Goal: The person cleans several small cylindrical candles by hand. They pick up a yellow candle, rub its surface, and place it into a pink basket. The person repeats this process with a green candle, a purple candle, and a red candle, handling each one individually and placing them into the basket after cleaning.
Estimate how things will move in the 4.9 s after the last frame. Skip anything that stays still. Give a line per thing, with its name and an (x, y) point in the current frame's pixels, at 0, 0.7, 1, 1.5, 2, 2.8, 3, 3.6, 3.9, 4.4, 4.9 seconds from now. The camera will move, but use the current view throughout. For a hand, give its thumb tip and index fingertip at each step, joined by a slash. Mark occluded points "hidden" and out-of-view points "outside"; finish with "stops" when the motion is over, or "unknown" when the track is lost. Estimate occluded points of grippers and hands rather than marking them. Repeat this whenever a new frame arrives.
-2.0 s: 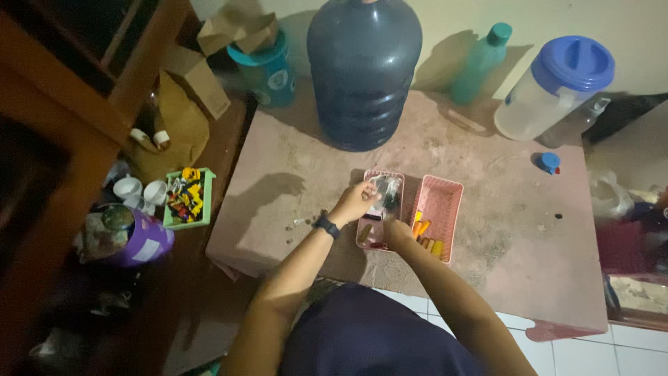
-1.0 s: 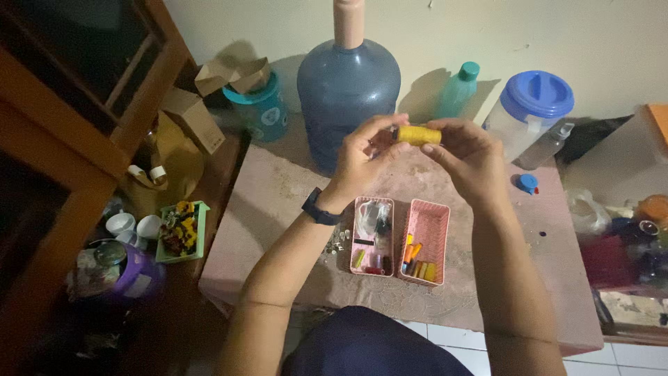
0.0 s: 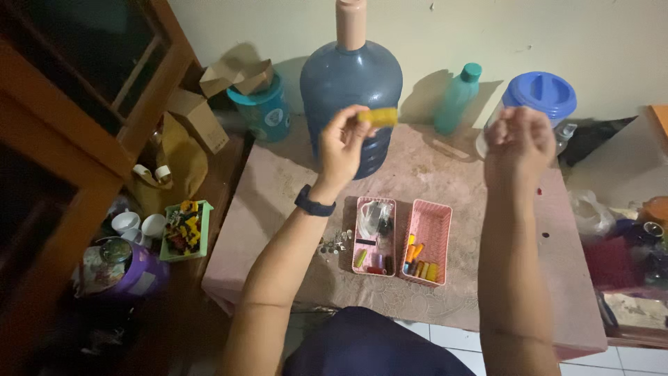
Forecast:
yellow thread spool: (377, 117) (368, 118) (377, 129) (407, 145) (451, 138) (430, 141) (433, 141) (447, 138) (442, 139) (431, 146) (458, 134)
left hand: (368, 122)/(368, 109) (354, 116)/(360, 106) (352, 122)/(372, 119) (409, 152)/(401, 133) (350, 129)/(350, 123) (403, 158)/(396, 123) (392, 148)/(396, 146) (322, 134)/(320, 139) (326, 158)/(314, 131) (397, 138)/(397, 141) (346, 151)/(346, 159)
right hand: (527, 109)/(519, 114) (481, 162)/(478, 164) (455, 162)/(456, 168) (408, 158)/(415, 134) (448, 143)/(453, 131) (428, 148)/(437, 133) (432, 149)/(441, 135) (444, 145)/(453, 132) (440, 146)/(449, 132) (430, 155)/(437, 138) (459, 140)/(465, 126)

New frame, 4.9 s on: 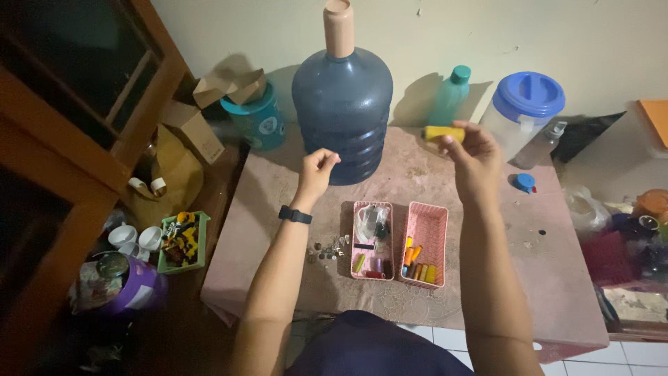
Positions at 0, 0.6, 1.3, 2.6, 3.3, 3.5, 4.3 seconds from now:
yellow thread spool: (444, 134) (414, 141) (440, 126) (415, 147) (420, 130) (410, 135) (382, 154)
left hand: (337, 156)/(338, 163) (375, 148)/(367, 123) (334, 152)/(337, 162) (342, 160)/(347, 163) (338, 158)/(305, 122) (377, 160)/(351, 112) (369, 153)/(373, 142)
right hand: (444, 140)/(450, 126) (417, 150)/(423, 131) (446, 133)/(448, 122) (427, 145)/(424, 135) (427, 136)/(432, 125) (417, 141)/(421, 128) (410, 153)/(406, 156)

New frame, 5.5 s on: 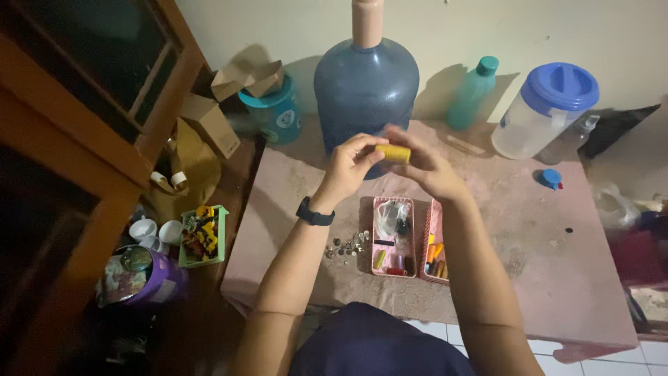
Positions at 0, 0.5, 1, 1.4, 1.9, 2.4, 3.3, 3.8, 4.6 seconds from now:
yellow thread spool: (392, 154) (380, 152) (376, 158) (357, 144) (378, 134) (436, 146) (464, 152) (445, 157) (412, 187)
left hand: (382, 153)/(386, 143) (370, 151)/(375, 141) (365, 155)/(373, 147) (350, 147)/(351, 137) (368, 140)/(368, 126) (426, 151)/(427, 135) (453, 170)/(458, 174) (438, 173)/(430, 183) (411, 163)/(404, 174)
right hand: (395, 170)/(391, 128) (415, 152)/(414, 155) (384, 171)/(380, 183) (483, 160)/(478, 171) (499, 200)/(490, 205) (451, 183)/(459, 171) (474, 160)/(473, 147) (454, 163)/(460, 155) (423, 192)/(425, 183)

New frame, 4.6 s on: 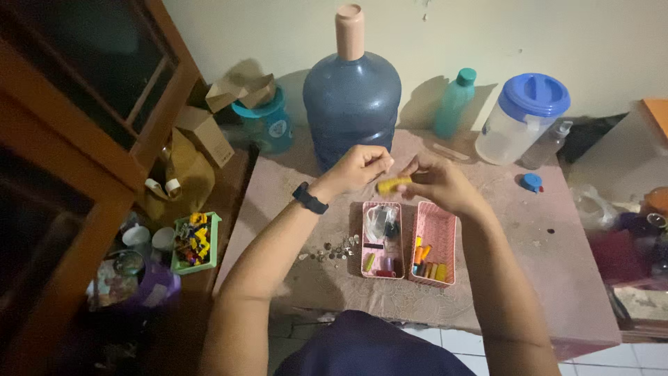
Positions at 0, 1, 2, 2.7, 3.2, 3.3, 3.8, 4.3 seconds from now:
yellow thread spool: (394, 185) hidden (401, 188) (413, 152) (401, 164) (398, 183) (392, 190) (395, 187)
left hand: (391, 162)/(386, 173) (395, 175)/(394, 182) (399, 169)/(393, 178) (400, 177)/(396, 184) (393, 172)/(399, 171) (392, 171)/(391, 179) (389, 164)/(384, 174) (389, 158)/(388, 169)
right hand: (404, 189)/(406, 181) (404, 176)/(410, 174) (416, 193)/(413, 184) (425, 154)/(425, 149) (409, 169)/(411, 160) (410, 187)/(408, 176) (402, 192)/(402, 184) (407, 186)/(411, 182)

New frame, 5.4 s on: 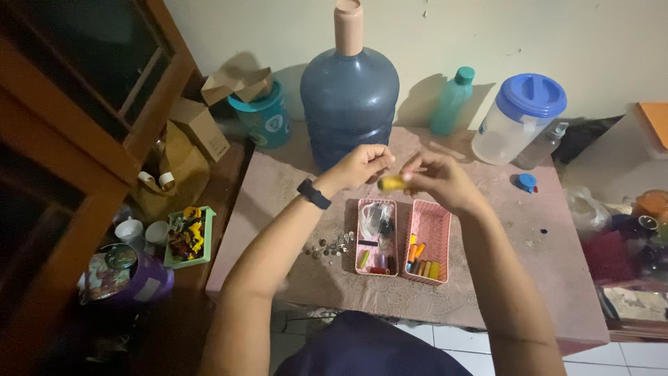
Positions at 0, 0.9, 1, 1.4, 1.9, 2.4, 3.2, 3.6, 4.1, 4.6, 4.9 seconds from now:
yellow thread spool: (394, 183) (408, 158) (398, 182) (405, 162) (396, 182) (395, 191) (404, 155) (410, 149) (411, 145) (392, 195) (412, 146)
left hand: (392, 162)/(389, 171) (404, 178)/(395, 182) (400, 173)/(388, 174) (398, 168)/(399, 174) (392, 163)/(391, 172) (391, 161)/(389, 171) (398, 169)/(398, 176) (398, 170)/(394, 179) (404, 170)/(403, 179) (386, 154)/(384, 167) (405, 175)/(404, 184)
right hand: (405, 179)/(404, 178) (421, 157)/(424, 156) (413, 182)/(415, 179) (420, 162)/(422, 162) (416, 179)/(416, 178) (412, 192)/(414, 189) (421, 155)/(422, 153) (423, 149)/(429, 148) (417, 151)/(428, 150) (403, 194)/(404, 189) (426, 150)/(429, 149)

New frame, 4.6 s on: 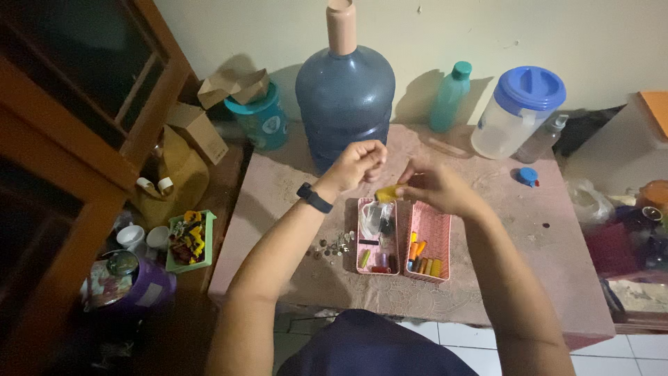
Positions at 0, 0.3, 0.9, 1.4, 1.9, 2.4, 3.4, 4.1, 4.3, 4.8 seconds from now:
yellow thread spool: (389, 193) (408, 143) (419, 140) (417, 143) (418, 136) (410, 146) (407, 165) (419, 195) (427, 211) (442, 242)
left hand: (382, 152)/(381, 165) (403, 172)/(402, 181) (401, 169)/(397, 183) (403, 169)/(397, 185) (397, 170)/(393, 183) (395, 169)/(391, 183) (400, 169)/(398, 153) (403, 207)/(410, 184) (390, 230)/(394, 207) (370, 238)/(368, 221)
right hand: (401, 191)/(402, 187) (422, 147)/(426, 145) (430, 142)/(436, 142) (428, 144)/(433, 144) (431, 141)/(436, 140) (424, 146)/(428, 146) (424, 162)/(417, 167) (418, 203)/(418, 195) (430, 221)/(435, 214) (404, 237)/(402, 232)

